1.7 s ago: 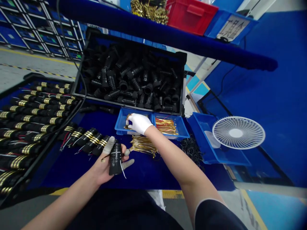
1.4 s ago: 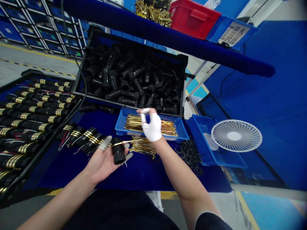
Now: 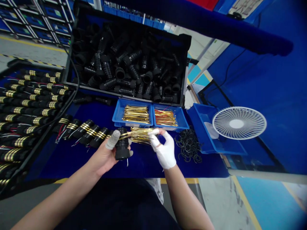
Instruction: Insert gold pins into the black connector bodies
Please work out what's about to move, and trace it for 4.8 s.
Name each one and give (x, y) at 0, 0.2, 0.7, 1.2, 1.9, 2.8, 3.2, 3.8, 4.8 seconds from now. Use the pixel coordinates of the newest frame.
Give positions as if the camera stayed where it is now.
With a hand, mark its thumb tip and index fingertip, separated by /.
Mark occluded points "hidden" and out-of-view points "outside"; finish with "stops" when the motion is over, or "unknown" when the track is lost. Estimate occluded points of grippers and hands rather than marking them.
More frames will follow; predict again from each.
black connector body: (122, 144) (129, 165) (136, 156) (138, 155) (142, 154) (125, 142) (128, 143) (130, 147) (133, 146)
gold pin with black wire: (148, 142) (148, 147) (140, 153) (120, 169) (124, 169) (135, 135) (140, 137) (141, 141) hidden
gold pin with red wire: hidden hidden hidden hidden hidden (184, 107) (159, 143) (154, 140) (150, 139)
left hand: (122, 133)/(130, 135) (132, 144)/(137, 150) (135, 146)/(139, 138) (141, 150)/(141, 149) (140, 147)/(140, 150) (121, 132)/(129, 133) (125, 130)/(134, 133) (127, 135)/(135, 139) (129, 134)/(140, 133)

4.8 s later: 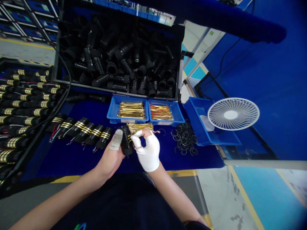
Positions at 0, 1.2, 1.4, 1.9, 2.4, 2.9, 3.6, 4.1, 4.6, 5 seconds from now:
black connector body: (126, 141) (122, 144) (125, 144) (126, 170) (139, 154) (138, 152) (137, 151) (138, 141) (141, 141) (135, 144)
gold pin with black wire: hidden (137, 131) (138, 128) (133, 140) (125, 154) (118, 170) (122, 167) (141, 152) (161, 137) (151, 136)
gold pin with red wire: (144, 134) (137, 141) (139, 139) (148, 155) (142, 156) (121, 172) (128, 166) (138, 143) (162, 141) (154, 139)
left hand: (121, 129)/(133, 128) (128, 136)/(129, 133) (125, 134)/(131, 132) (132, 148)/(139, 164) (137, 143)/(141, 135) (143, 151)/(142, 150) (140, 147)/(137, 149) (125, 126)/(136, 134) (149, 155)/(140, 136) (137, 136)/(134, 132)
right hand: (134, 135)/(135, 140) (148, 135)/(146, 131) (150, 135)/(149, 132) (134, 162)/(135, 160) (142, 150)/(145, 152) (140, 159)/(143, 162) (157, 146)/(146, 155) (141, 149)/(141, 140) (150, 140)/(154, 143) (141, 138)/(143, 136)

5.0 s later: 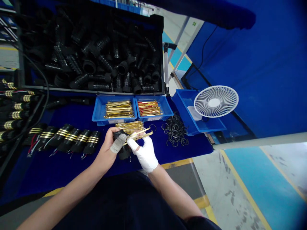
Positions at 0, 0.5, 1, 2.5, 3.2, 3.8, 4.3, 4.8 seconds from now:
black connector body: (122, 145) (120, 123) (123, 126) (111, 137) (131, 133) (137, 139) (140, 157) (138, 144)
gold pin with black wire: (138, 134) (126, 111) hidden hidden hidden hidden hidden hidden
gold pin with red wire: (141, 137) (129, 113) hidden hidden hidden hidden hidden hidden
black ring clip: (153, 128) (153, 128) (153, 128) (155, 126) (141, 134) (138, 134) hidden hidden
left hand: (123, 136)/(121, 132) (121, 112)/(117, 110) (125, 113)/(124, 111) (115, 119)/(119, 123) (141, 140)/(136, 122) (138, 142)/(137, 124) (142, 138)/(158, 149) (139, 136)/(145, 137)
right hand: (128, 138)/(130, 135) (122, 131)/(125, 124) (125, 134)/(125, 127) (155, 127)/(154, 122) (144, 138)/(141, 135) (134, 146)/(136, 130) (141, 165)/(139, 147) (169, 129)/(168, 128)

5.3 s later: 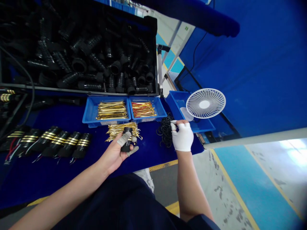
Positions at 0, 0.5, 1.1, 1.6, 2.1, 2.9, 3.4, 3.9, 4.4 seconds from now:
black connector body: (127, 140) (131, 135) (131, 155) (130, 142) (130, 144) (129, 147) (98, 148) (85, 149) (82, 151)
black ring clip: (172, 125) (139, 138) (136, 147) hidden hidden hidden hidden hidden hidden
black ring clip: hidden hidden hidden (159, 130) (140, 138) (130, 143) hidden hidden hidden
black connector with gold bands: (82, 145) (82, 145) (82, 145) (82, 145) (82, 145) (82, 145) (82, 145) (82, 145) (77, 142)
left hand: (131, 135)/(131, 133) (139, 143)/(132, 125) (131, 138)/(144, 151) (133, 136)/(137, 137) unknown
right hand: (172, 124)/(172, 123) (140, 142)/(137, 142) (130, 158)/(129, 145) (162, 132)/(159, 129) (141, 142)/(140, 138) (121, 154)/(121, 142) (122, 150)/(116, 147) (97, 153)/(87, 135) (95, 146)/(88, 132)

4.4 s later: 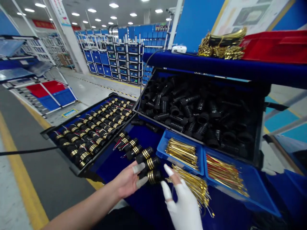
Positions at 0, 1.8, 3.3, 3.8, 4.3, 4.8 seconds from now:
black connector body: (152, 177) (106, 110) hidden hidden hidden hidden
black connector with gold bands: (150, 165) (104, 111) hidden hidden hidden hidden
black connector with gold bands: (145, 155) (102, 110) hidden hidden hidden hidden
black connector with gold bands: (135, 152) (135, 152) (98, 119) hidden hidden hidden
black connector with gold bands: (132, 144) (132, 144) (99, 112) hidden hidden hidden
black connector with gold bands: (124, 141) (124, 141) (91, 114) hidden hidden hidden
black connector with gold bands: (121, 136) (121, 136) (121, 136) (121, 136) (121, 136) (124, 129)
left hand: (145, 164)/(146, 156) (112, 110)/(111, 110) (100, 119)/(100, 117) unknown
right hand: (165, 182)/(165, 165) (150, 188)/(143, 175) (147, 181)/(143, 176) (149, 183)/(143, 175) (150, 185)/(143, 175) (147, 180)/(143, 176)

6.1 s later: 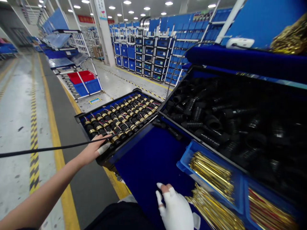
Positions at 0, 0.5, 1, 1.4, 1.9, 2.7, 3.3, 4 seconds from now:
left hand: (109, 145)/(112, 135) (107, 146)/(111, 134) (107, 144)/(108, 133) (111, 137)/(112, 131) (119, 132)/(121, 128) (129, 136)/(128, 126) (116, 126)/(115, 119) (221, 143)/(240, 129)
right hand: (164, 194)/(160, 185) (164, 194)/(159, 185) (163, 194)/(159, 185) (164, 195)/(159, 185) (164, 194)/(159, 186) (164, 196)/(160, 189) (164, 196)/(160, 189) (160, 197)/(164, 192)

